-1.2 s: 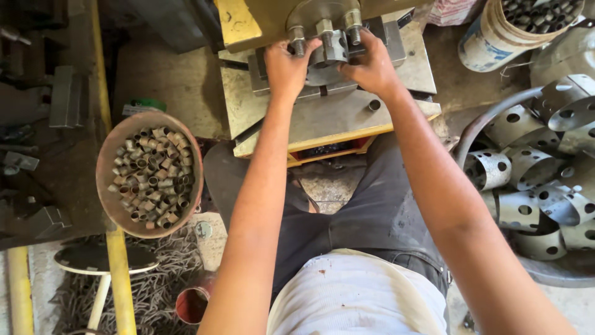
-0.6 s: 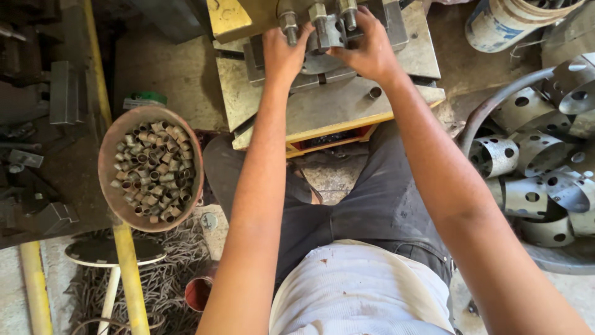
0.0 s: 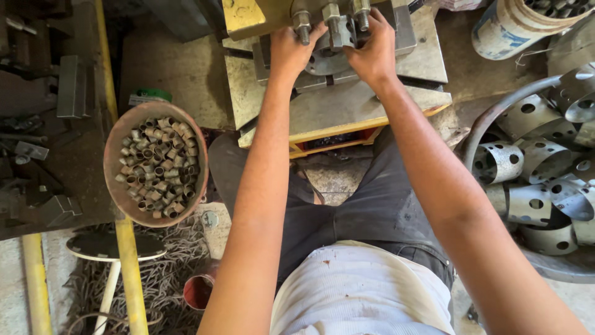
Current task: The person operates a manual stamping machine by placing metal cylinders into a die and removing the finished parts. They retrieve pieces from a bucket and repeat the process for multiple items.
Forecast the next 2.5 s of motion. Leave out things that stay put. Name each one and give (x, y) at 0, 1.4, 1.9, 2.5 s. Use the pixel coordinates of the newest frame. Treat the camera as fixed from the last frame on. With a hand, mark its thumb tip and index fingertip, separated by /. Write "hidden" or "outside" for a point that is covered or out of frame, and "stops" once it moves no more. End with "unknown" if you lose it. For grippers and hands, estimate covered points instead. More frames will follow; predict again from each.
perforated metal cylinder: (334, 36) (330, 45) (327, 47) (325, 41)
left hand: (326, 25)/(307, 37) (286, 46)/(274, 29) (291, 65)/(269, 32) (311, 80)/(280, 41)
right hand: (346, 44)/(351, 24) (350, 39)/(354, 29) (349, 43)/(358, 37) (339, 68)/(365, 11)

